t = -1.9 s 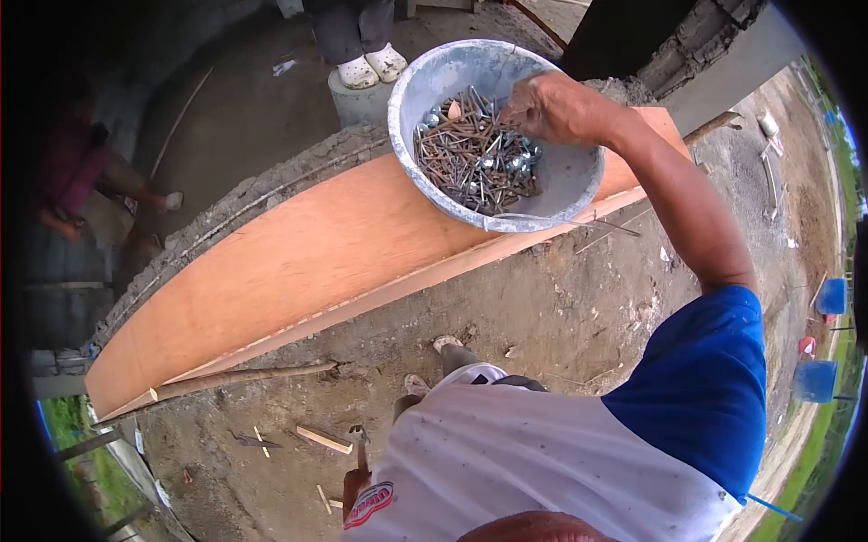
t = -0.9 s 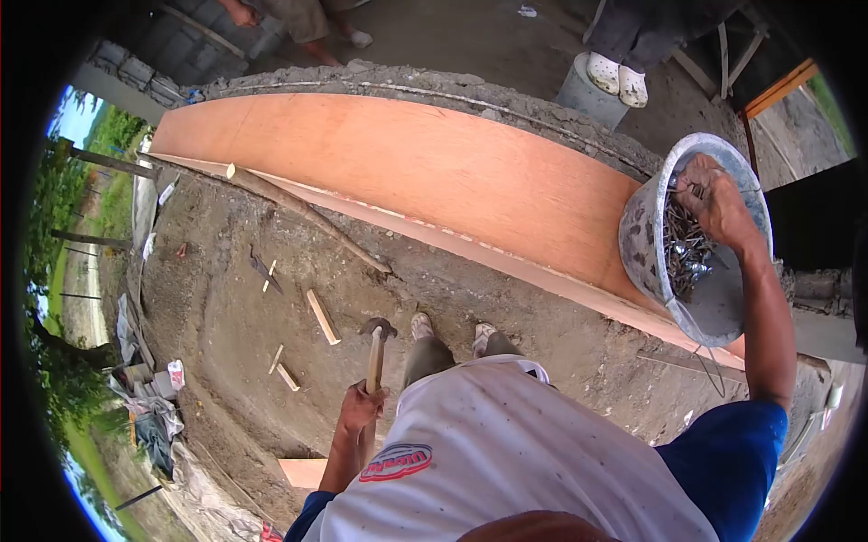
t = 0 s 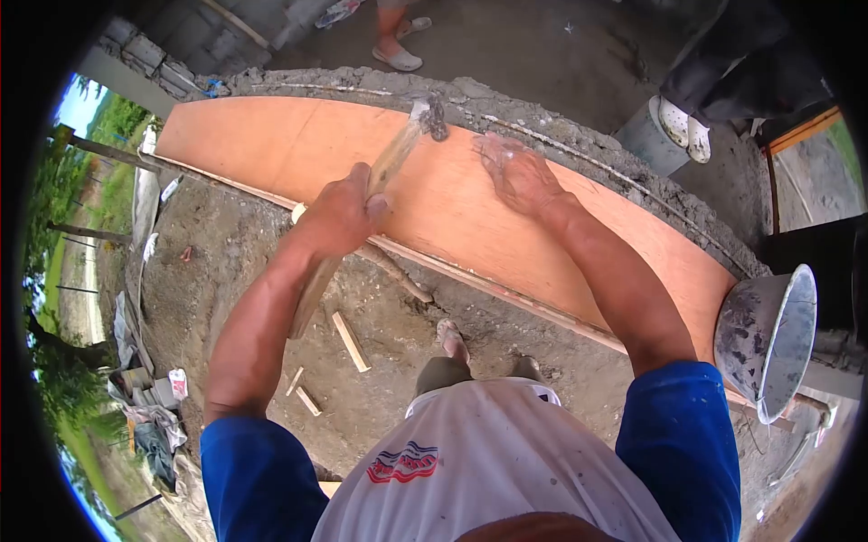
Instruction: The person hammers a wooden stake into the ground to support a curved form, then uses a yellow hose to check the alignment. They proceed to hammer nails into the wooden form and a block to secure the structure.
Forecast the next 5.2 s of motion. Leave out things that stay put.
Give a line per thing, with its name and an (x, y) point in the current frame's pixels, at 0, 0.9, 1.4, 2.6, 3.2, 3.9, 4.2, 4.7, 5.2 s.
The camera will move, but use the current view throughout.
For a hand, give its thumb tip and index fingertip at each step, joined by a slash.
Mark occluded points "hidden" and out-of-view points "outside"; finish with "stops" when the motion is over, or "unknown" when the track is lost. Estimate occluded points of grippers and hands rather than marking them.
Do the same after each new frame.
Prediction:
claw hammer with wooden handle: (377, 180) (332, 152) (300, 140) (328, 131) (325, 131) (293, 97) (281, 87) (292, 99) (329, 128)
metal nail: hidden (435, 130) (424, 136) (418, 129) stops
left hand: (381, 197)/(363, 184) (341, 174)/(320, 167) (298, 155)/(280, 150) (320, 147)/(310, 137) (314, 149)/(305, 137) (302, 126)/(297, 109) (296, 116)/(291, 103) (293, 126)/(296, 110) (298, 143)/(307, 131)
right hand: (489, 158)/(483, 144) (434, 132)/(436, 130) (432, 137)/(427, 133) (416, 125)/(422, 126) (416, 130)/(419, 129) (435, 148)/(437, 129) (437, 144)/(437, 128) (438, 148)/(437, 134) (437, 150)/(436, 135)

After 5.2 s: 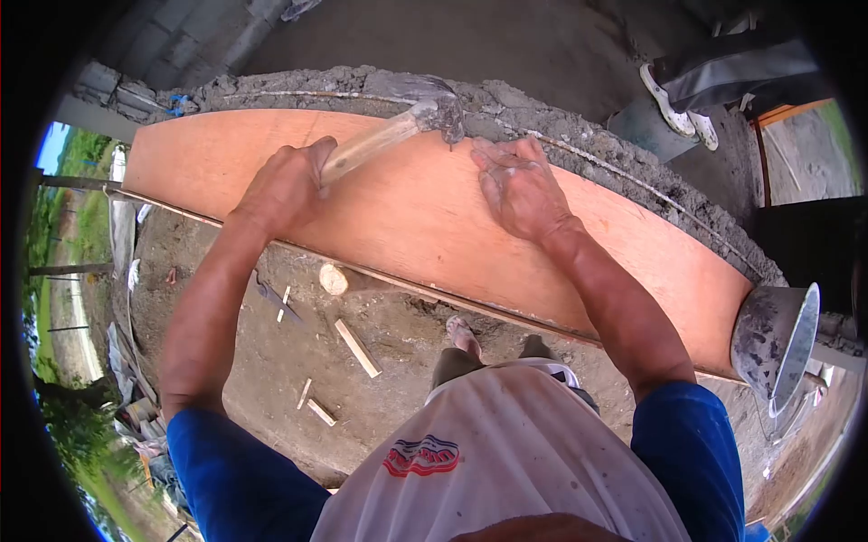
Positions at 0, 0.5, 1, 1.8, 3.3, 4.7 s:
claw hammer with wooden handle: (347, 157) (341, 136) (340, 155) (285, 400) (460, 476) (466, 483)
left hand: (308, 180)/(317, 164) (312, 158)/(329, 122) (308, 167)/(325, 140) (308, 406)/(298, 397) (477, 476)/(473, 477) (475, 496)/(470, 495)
right hand: (486, 181)/(478, 158) (483, 182)/(477, 158) (484, 178)/(476, 156) (555, 199)/(556, 167) (781, 356)/(779, 337) (812, 350)/(814, 351)

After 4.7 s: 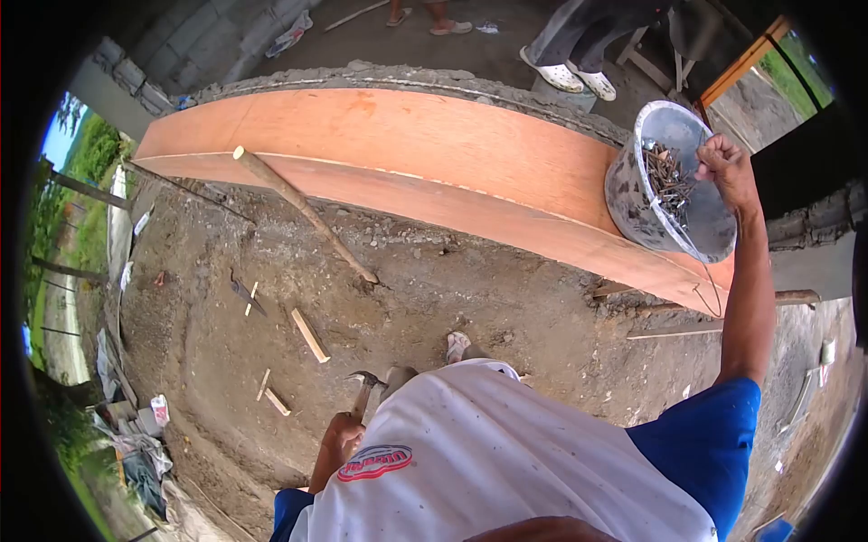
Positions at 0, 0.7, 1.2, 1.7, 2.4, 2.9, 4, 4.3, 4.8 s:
claw hammer with wooden handle: (357, 413) (268, 423) (168, 356) (151, 331) (122, 299) (115, 234) (117, 184) (118, 173) (120, 161)
metal nail: hidden hidden (181, 352) (161, 331) hidden hidden (135, 146) (139, 147) (144, 142)
left hand: (366, 432)/(361, 429) (281, 435)/(276, 429) (176, 356)/(171, 347) (156, 332)/(155, 330) (125, 304)/(125, 301) (117, 240)/(118, 237) (117, 189)/(119, 186) (117, 177)/(119, 167) (119, 165)/(119, 152)
right hand: (700, 147)/(706, 151) (267, 340)/(274, 346) (181, 347)/(188, 355) (161, 328)/(167, 334) (141, 302)/(143, 301) (123, 240)/(121, 237) (135, 146)/(137, 146) (139, 147)/(140, 148) (145, 142)/(146, 142)

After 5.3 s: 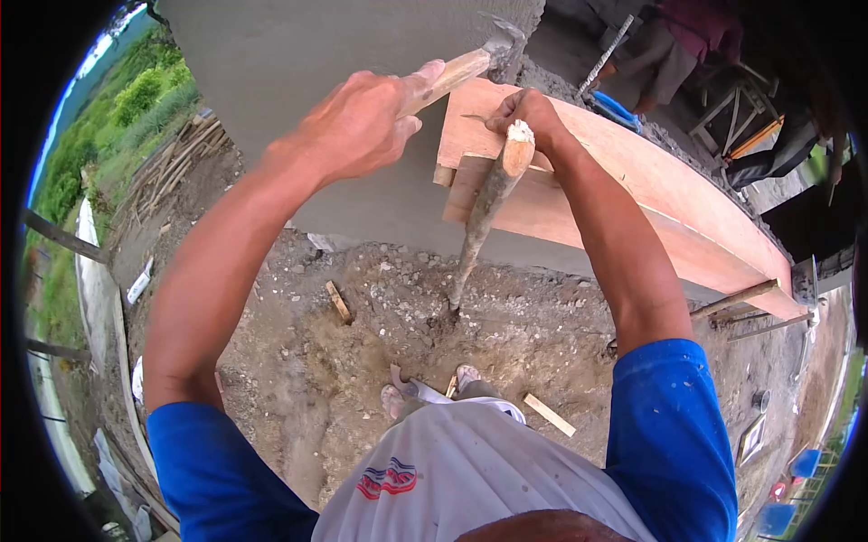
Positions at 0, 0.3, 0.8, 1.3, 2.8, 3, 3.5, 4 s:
claw hammer with wooden handle: (414, 99) (415, 116) (368, 152) (420, 112) (371, 150) (353, 230) (382, 246) (385, 232)
metal nail: (476, 118) (478, 115) (474, 121) (475, 121) (471, 121) (473, 121) (466, 104) (461, 97)
left hand: (409, 121)/(434, 66) (401, 132)/(426, 78) (371, 167)/(377, 107) (410, 135)/(437, 78) (369, 175)/(379, 117) (365, 229)/(342, 184) (387, 255)/(371, 212) (394, 242)/(378, 202)
right hand: (490, 127)/(500, 125) (491, 124)/(502, 122) (488, 130)/(494, 126) (491, 132)/(500, 125) (487, 126)/(495, 124) (487, 125)/(498, 131) (482, 94)/(479, 101) (458, 80)/(461, 89)

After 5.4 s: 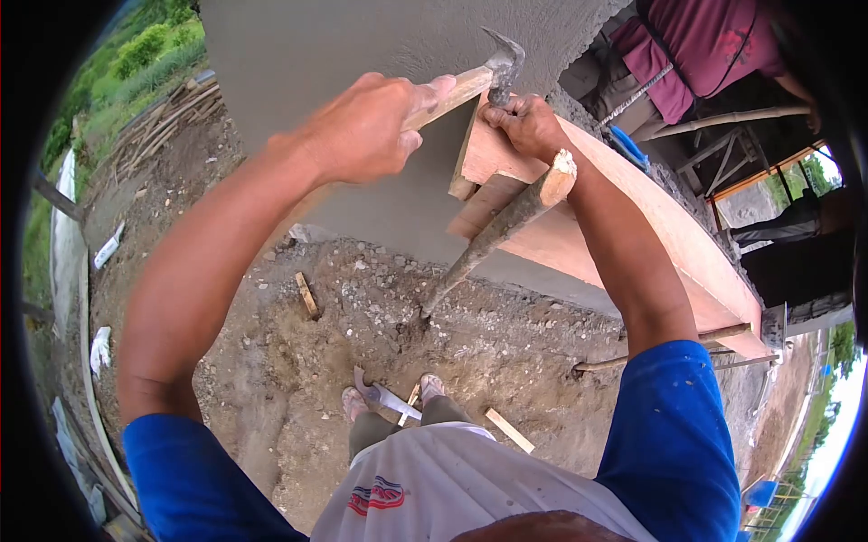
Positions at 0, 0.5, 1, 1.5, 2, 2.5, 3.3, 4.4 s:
claw hammer with wooden handle: (420, 111) (421, 109) (416, 108) (354, 245) (389, 241) (359, 244) (396, 222) (408, 235)
left hand: (410, 125)/(448, 67) (411, 113)/(448, 58) (408, 119)/(453, 62) (371, 252)/(352, 202) (398, 244)/(387, 205) (384, 250)/(365, 211) (404, 231)/(387, 186) (418, 236)/(391, 193)
right hand: (487, 114)/(484, 112) (529, 128)/(498, 106) (502, 117)/(515, 119) (503, 116)/(502, 114) (489, 104)/(485, 113) (487, 105)/(485, 116) (480, 100)/(481, 116) (485, 95)/(485, 107)

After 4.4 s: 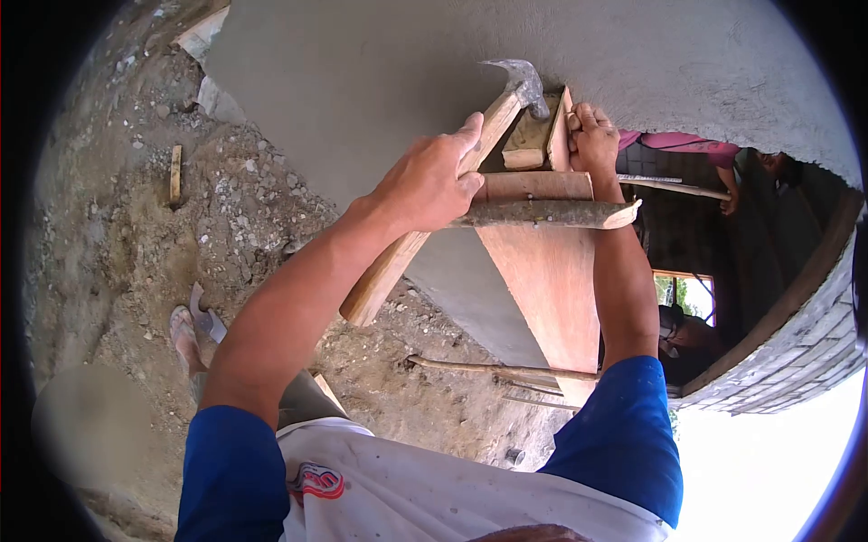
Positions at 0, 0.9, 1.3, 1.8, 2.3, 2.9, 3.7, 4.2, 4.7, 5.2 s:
claw hammer with wooden handle: (458, 165) (375, 222) (423, 155) (420, 163) (411, 147) (345, 74) (329, 24) (440, 169) (404, 149) (354, 47)
left hand: (476, 174)/(471, 111) (387, 238)/(384, 162) (433, 173)/(451, 80) (421, 178)/(442, 94) (409, 147)/(442, 60) (387, 67)/outside (355, 33)/outside (424, 154)/(439, 81) (411, 152)/(425, 76) (392, 71)/(393, 3)
right hand: (581, 103)/(572, 110) (549, 111)/(539, 122) (532, 124)/(528, 126) (533, 125)/(528, 127) (557, 113)/(540, 119) (555, 116)/(540, 120) (559, 112)/(542, 117) stops

